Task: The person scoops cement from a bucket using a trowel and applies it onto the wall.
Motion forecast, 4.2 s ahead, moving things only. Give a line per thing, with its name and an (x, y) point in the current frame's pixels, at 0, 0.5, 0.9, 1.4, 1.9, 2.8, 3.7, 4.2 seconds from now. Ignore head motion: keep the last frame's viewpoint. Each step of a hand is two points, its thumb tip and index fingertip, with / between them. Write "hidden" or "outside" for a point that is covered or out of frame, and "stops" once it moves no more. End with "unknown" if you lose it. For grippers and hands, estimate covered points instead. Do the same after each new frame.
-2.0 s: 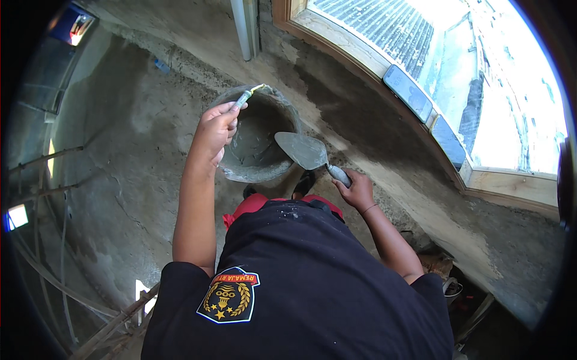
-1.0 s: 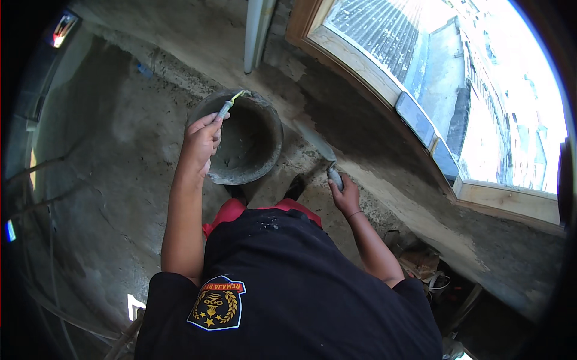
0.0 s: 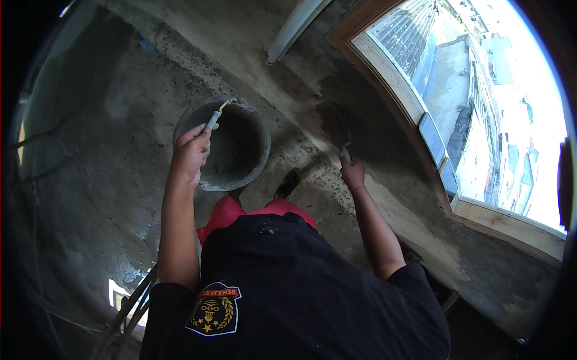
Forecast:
round cement bucket with handle: (223, 145) (219, 143) (220, 142) (223, 142) (238, 141) (234, 133) (264, 134) (266, 134)
steel trowel with grey handle: (339, 131) (337, 127) (339, 121) (283, 148) (239, 135) (269, 139) (299, 148) (303, 151)
left hand: (208, 129)/(218, 125) (211, 127)/(220, 123) (211, 124)/(221, 121) (229, 111)/(239, 111) (248, 109)/(255, 108) (238, 100)/(248, 102) (255, 96)/(264, 98) (259, 97)/(268, 100)
right hand: (340, 154)/(346, 155) (337, 147)/(344, 147) (339, 138)/(344, 145) (330, 171)/(330, 157) (269, 134)/(266, 132) (308, 173)/(311, 156) (328, 181)/(334, 167) (330, 187)/(335, 173)

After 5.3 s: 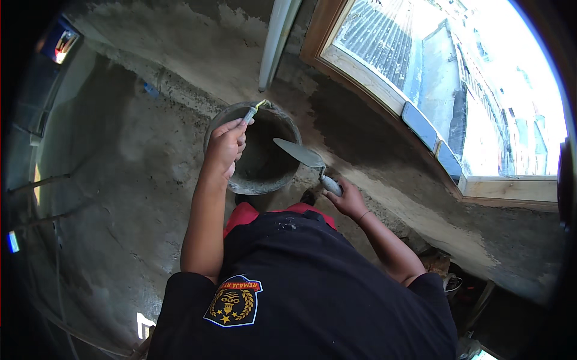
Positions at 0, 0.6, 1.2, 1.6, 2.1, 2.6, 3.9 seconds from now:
round cement bucket with handle: (253, 148) (246, 140) (246, 142) (243, 145) (238, 148) (237, 152) (239, 162)
steel trowel with grey handle: (307, 158) (314, 141) (336, 117) (341, 111) stops
right hand: (327, 193)/(336, 186) (335, 176)/(343, 169) (348, 145)/(353, 144) (356, 138)/(361, 138) (346, 136)/(352, 139) (350, 139)/(355, 138) (353, 136)/(356, 135)

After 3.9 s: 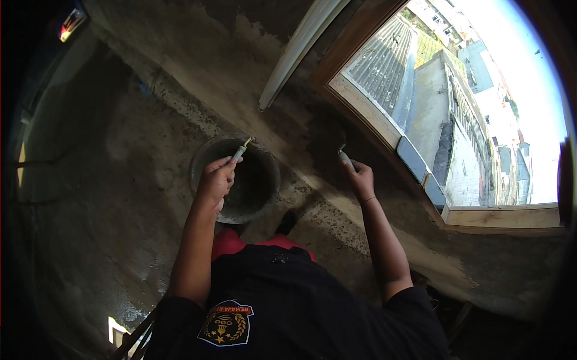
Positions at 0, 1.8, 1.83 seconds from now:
round cement bucket with handle: (235, 180) (217, 177) (217, 176)
steel trowel with grey handle: (333, 139) (338, 144) (342, 147)
left hand: (234, 162)/(242, 161) (214, 164)/(222, 163) (213, 163)/(222, 162)
right hand: (345, 163)/(347, 163) (341, 166)/(352, 172) (341, 170)/(351, 176)

